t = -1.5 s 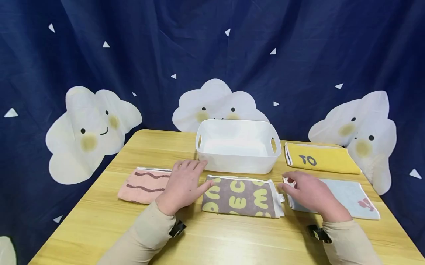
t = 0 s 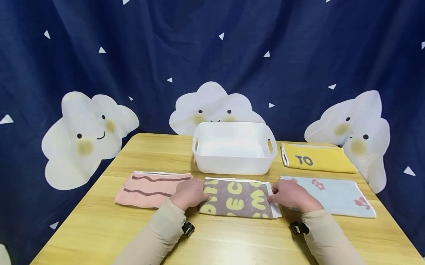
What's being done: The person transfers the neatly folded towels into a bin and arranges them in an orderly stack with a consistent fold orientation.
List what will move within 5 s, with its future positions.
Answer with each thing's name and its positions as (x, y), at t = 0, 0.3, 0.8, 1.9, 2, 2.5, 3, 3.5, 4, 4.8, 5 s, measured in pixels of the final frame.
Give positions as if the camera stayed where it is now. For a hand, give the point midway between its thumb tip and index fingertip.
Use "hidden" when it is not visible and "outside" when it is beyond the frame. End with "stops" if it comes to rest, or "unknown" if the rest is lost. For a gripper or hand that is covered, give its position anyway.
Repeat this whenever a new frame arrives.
mauve towel with yellow letters: (237, 198) (237, 199) (237, 198) (237, 188) (236, 187) (236, 174) (233, 145) (232, 140) (231, 144) (230, 152) (230, 152)
left hand: (203, 199) (203, 199) (201, 196) (196, 185) (196, 184) (194, 173) (196, 144) (199, 137) (202, 144) (201, 142) (200, 140)
right hand: (274, 200) (274, 199) (274, 195) (280, 187) (280, 186) (280, 174) (275, 144) (267, 139) (265, 145) (262, 143) (263, 139)

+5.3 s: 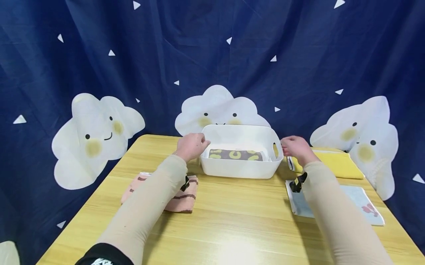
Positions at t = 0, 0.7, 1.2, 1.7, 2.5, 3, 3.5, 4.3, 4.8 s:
pink towel with wavy stripes: (181, 199) (181, 199) (181, 199) (162, 193) (180, 196) (214, 200) (237, 200) stops
left hand: (205, 143) (197, 148) (189, 172) (180, 193) (200, 196) (234, 201) (260, 202) (240, 195) (204, 189)
right hand: (278, 141) (277, 147) (278, 146) (279, 146) (279, 146) (278, 148) (278, 148) (284, 160) (275, 193)

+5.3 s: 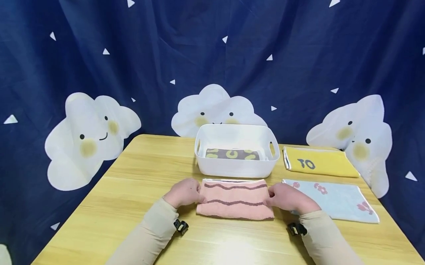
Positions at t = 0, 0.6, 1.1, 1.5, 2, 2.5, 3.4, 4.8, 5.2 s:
pink towel with wavy stripes: (234, 199) (234, 198) (233, 191) (235, 186) (235, 179) (234, 157) (234, 141) (234, 153) (234, 153)
left hand: (200, 200) (200, 197) (197, 189) (194, 185) (192, 180) (195, 156) (200, 139) (203, 134) (197, 136)
right hand: (268, 203) (267, 199) (267, 195) (273, 189) (273, 181) (271, 159) (265, 142) stops

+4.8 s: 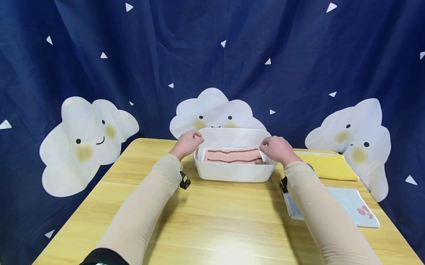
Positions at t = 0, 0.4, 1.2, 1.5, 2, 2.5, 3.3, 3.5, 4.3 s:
light blue towel with pink flowers: (348, 204) (348, 204) (348, 204) (348, 204) (348, 204) (348, 204) (323, 206) (323, 205) (293, 205)
left hand: (201, 137) (196, 139) (197, 147) stops
right hand: (262, 147) (263, 146) (262, 145) (264, 145) (271, 146) (293, 164) (307, 201) (305, 201) (275, 203)

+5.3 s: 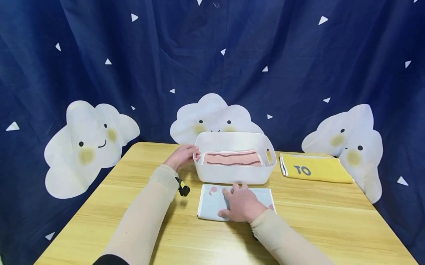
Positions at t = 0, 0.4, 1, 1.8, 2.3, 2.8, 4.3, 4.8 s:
light blue towel with pink flowers: (235, 203) (233, 203) (234, 203) (234, 203) (235, 202) (235, 202) (234, 192) (234, 185)
left hand: (197, 149) (197, 147) (190, 154) (197, 183) (199, 198) (198, 202) (190, 189) (191, 185)
right hand: (220, 203) (218, 202) (229, 200) (269, 200) (268, 204) (268, 206) (270, 194) (272, 187)

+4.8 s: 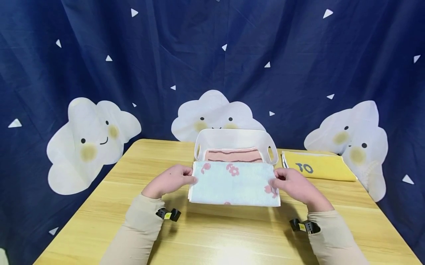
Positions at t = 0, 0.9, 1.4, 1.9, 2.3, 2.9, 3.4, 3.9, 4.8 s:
light blue towel with pink flowers: (234, 183) (235, 164) (235, 150) (234, 144) (235, 144) (233, 154) stops
left hand: (191, 183) (193, 162) (197, 148) (199, 142) (200, 142) (202, 143) (205, 143) (204, 141) (201, 138)
right hand: (273, 185) (272, 166) (270, 150) (268, 143) (266, 144) (267, 145) (265, 145) stops

